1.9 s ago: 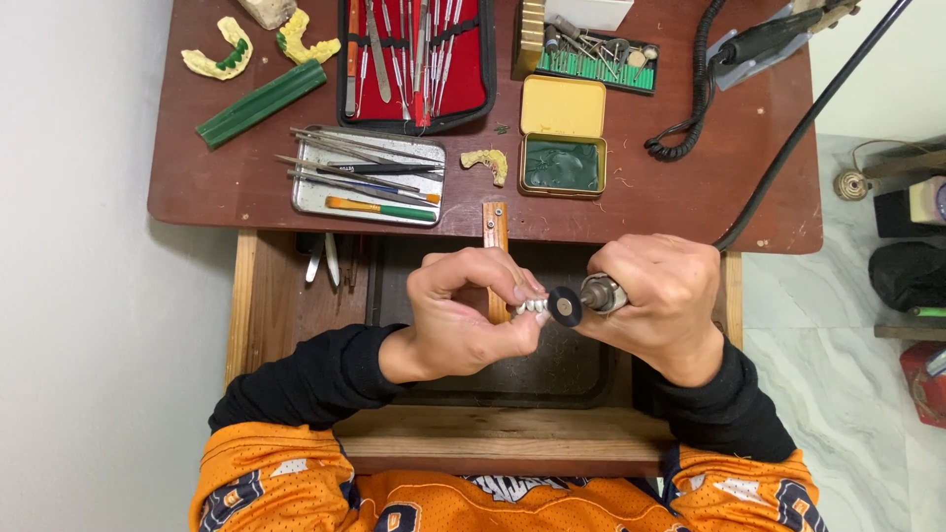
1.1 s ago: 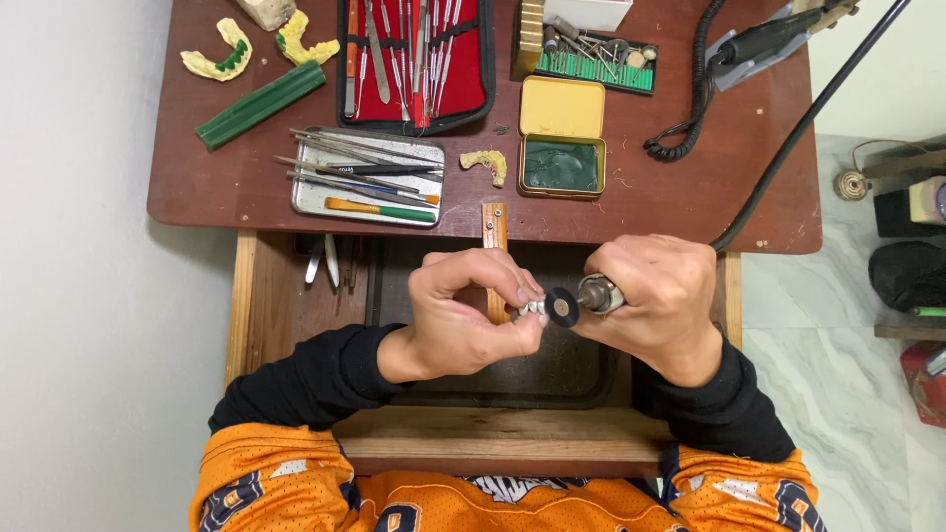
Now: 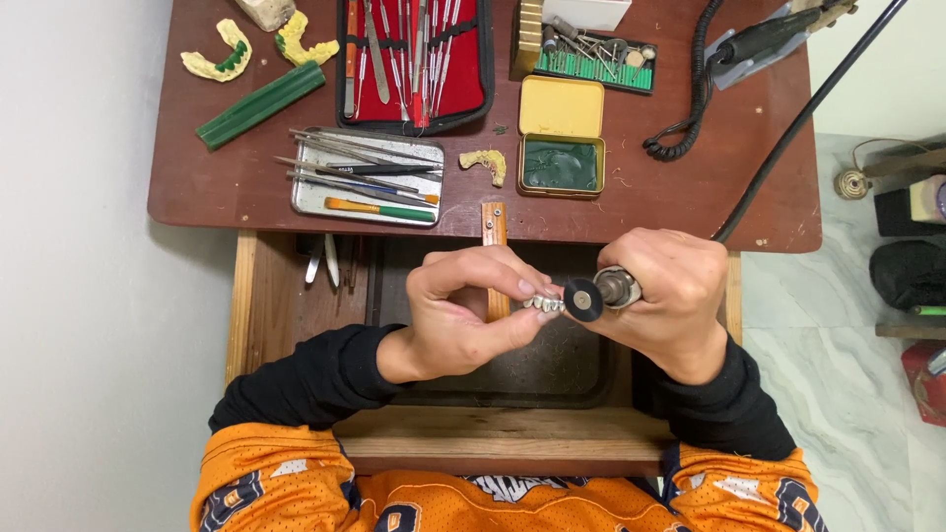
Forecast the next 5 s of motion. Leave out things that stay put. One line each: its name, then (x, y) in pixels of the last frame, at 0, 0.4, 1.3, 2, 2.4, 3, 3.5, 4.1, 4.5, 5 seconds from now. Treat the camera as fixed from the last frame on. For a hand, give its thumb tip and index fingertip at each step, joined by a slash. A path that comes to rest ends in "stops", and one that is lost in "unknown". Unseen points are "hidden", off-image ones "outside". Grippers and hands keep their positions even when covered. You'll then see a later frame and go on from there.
silver metal dental grill: (544, 304) (523, 293) (545, 295) (541, 294) (541, 292) (507, 244) (544, 282) (552, 295) (536, 278) (557, 302)
rotary handpiece with black disc: (615, 288) (621, 287) (605, 294) (596, 291) (595, 288) (620, 261) (605, 283) (644, 297) (634, 297) (615, 297)
left hand: (552, 311)/(534, 297) (540, 303)/(499, 259) (549, 302)/(535, 292) (547, 304)/(535, 293) (549, 301)/(534, 289) (511, 257)/(496, 244) (550, 299)/(529, 273) (536, 293)/(552, 277) (550, 295)/(550, 266) (556, 315)/(547, 318)
right hand: (570, 270)/(606, 284) (573, 267)/(611, 285) (566, 272)/(600, 290) (560, 274)/(597, 289) (561, 272)/(595, 286) (554, 262)/(620, 260) (524, 316)/(595, 278) (562, 292)/(629, 293) (560, 283)/(620, 292) (572, 280)/(598, 292)

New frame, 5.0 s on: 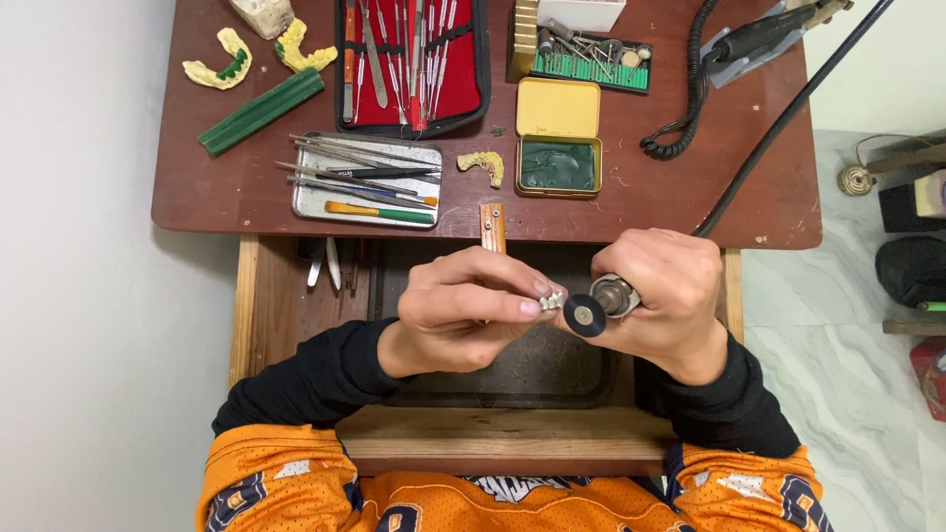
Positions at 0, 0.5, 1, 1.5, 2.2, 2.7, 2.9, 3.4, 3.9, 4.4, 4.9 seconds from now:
silver metal dental grill: (553, 301) (540, 297) (539, 298) (538, 298) (537, 298) (543, 306) (543, 308) (540, 310) (539, 305) (554, 334) (552, 327)
rotary handpiece with black disc: (612, 296) (606, 289) (603, 289) (603, 290) (602, 290) (613, 291) (612, 292) (606, 295) (605, 294) (697, 265) (618, 298)
left hand: (552, 314)/(542, 317) (545, 297)/(532, 306) (540, 295)/(528, 310) (541, 294)/(529, 309) (542, 294)/(529, 309) (544, 305)/(536, 317) (540, 308)/(534, 321) (538, 306)/(531, 323) (538, 305)/(530, 321) (541, 336)/(540, 340) (527, 338)/(543, 347)
right hand: (569, 280)/(595, 291) (570, 273)/(602, 285) (568, 274)/(600, 289) (565, 273)/(601, 290) (563, 277)/(599, 288) (567, 277)/(604, 285) (566, 276)/(601, 287) (566, 281)/(599, 291) (566, 278)/(598, 290) (575, 280)/(682, 264) (555, 298)/(597, 294)

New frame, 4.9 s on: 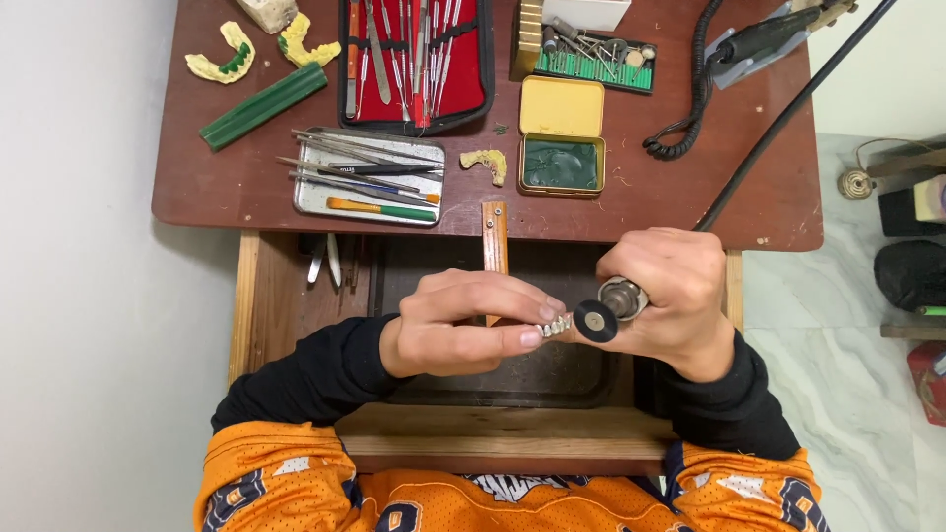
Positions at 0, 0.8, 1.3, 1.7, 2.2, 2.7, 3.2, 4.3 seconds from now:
silver metal dental grill: (556, 327) (543, 318) stops
left hand: (531, 337)/(546, 346) (526, 319)/(535, 335) stops

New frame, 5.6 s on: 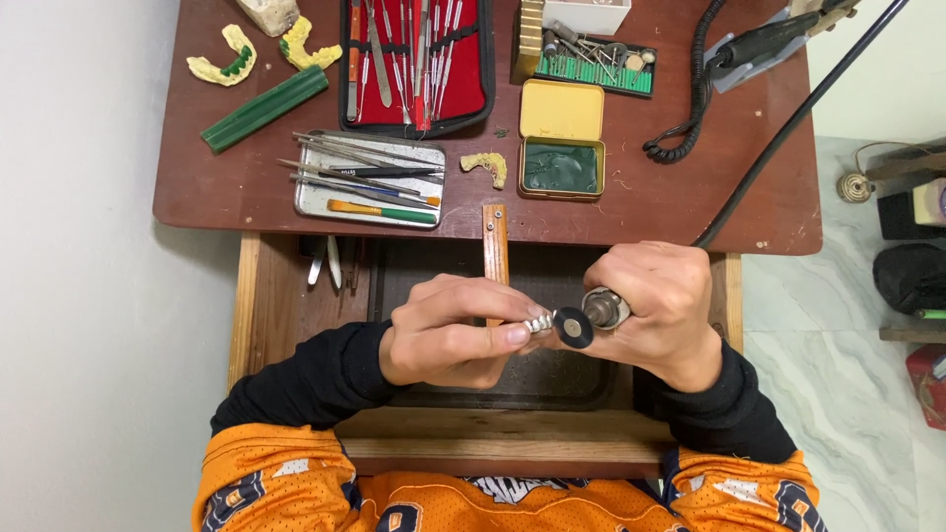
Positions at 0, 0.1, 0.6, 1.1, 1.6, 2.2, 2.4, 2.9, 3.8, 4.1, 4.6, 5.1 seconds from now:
silver metal dental grill: (540, 322) (538, 320) (538, 323) (537, 320) (538, 320) (545, 330) (543, 332) (542, 333) (552, 344) (552, 340) stops
left hand: (524, 326)/(531, 342) (524, 324)/(531, 340) (524, 327)/(531, 344) (521, 325)/(532, 342) (523, 324)/(530, 340) (526, 331)/(539, 354) (524, 332)/(537, 352) (528, 333)/(537, 351) (523, 352)/(545, 363) (523, 358)/(543, 363) (516, 350)/(543, 357) (516, 344)/(543, 356)
right hand: (548, 302)/(595, 305) (544, 302)/(597, 301) (549, 300)/(600, 302) (550, 295)/(598, 298) (554, 293)/(598, 304) (545, 308)/(603, 300) (540, 311)/(603, 302) (546, 309)/(600, 306) (550, 300)/(611, 295) (552, 305)/(607, 300) (553, 304)/(602, 305) (549, 309)/(613, 297)

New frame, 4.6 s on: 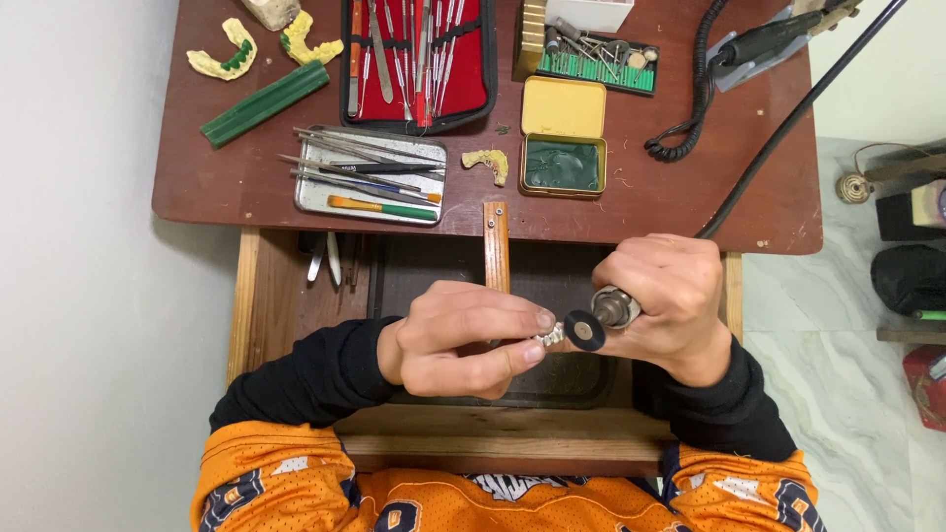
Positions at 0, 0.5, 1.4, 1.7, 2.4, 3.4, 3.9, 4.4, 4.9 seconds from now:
left hand: (518, 347)/(545, 355) (518, 341)/(546, 353) (518, 346)/(546, 357) (540, 339)/(553, 350) (552, 338)/(553, 346) (552, 337)/(553, 348) (539, 337)/(550, 351) (548, 337)/(548, 349) (553, 342)/(552, 346)
right hand: (555, 301)/(604, 303) (551, 307)/(616, 295) (546, 309)/(606, 294) (552, 305)/(608, 301) (555, 309)/(603, 305) (560, 305)/(604, 308) (553, 309)/(605, 300) stops

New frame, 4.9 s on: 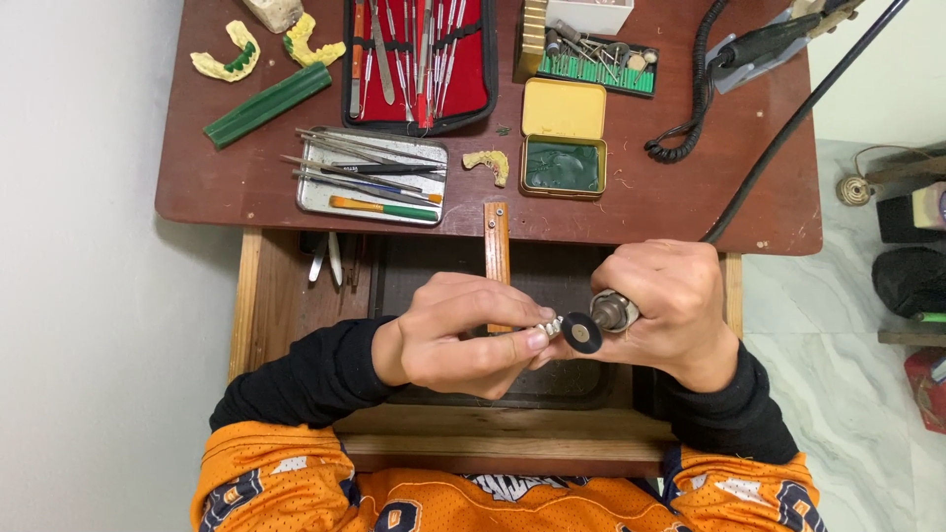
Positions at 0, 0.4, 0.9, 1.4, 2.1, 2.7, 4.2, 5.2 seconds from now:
silver metal dental grill: (550, 327) (553, 331) (559, 328) (553, 332) (550, 331) (555, 337) (553, 341) (555, 348)
left hand: (552, 342)/(551, 345) (547, 335)/(550, 347) (540, 335)/(553, 350) (535, 332)/(552, 352) (527, 333)/(548, 350) (530, 337)/(553, 356) (532, 341)/(551, 359) (547, 354)/(548, 371)
right hand: (547, 314)/(604, 309) (545, 309)/(605, 299) (557, 304)/(605, 300) (560, 302)/(600, 304) (562, 295)/(601, 302) (565, 298)/(601, 303) stops

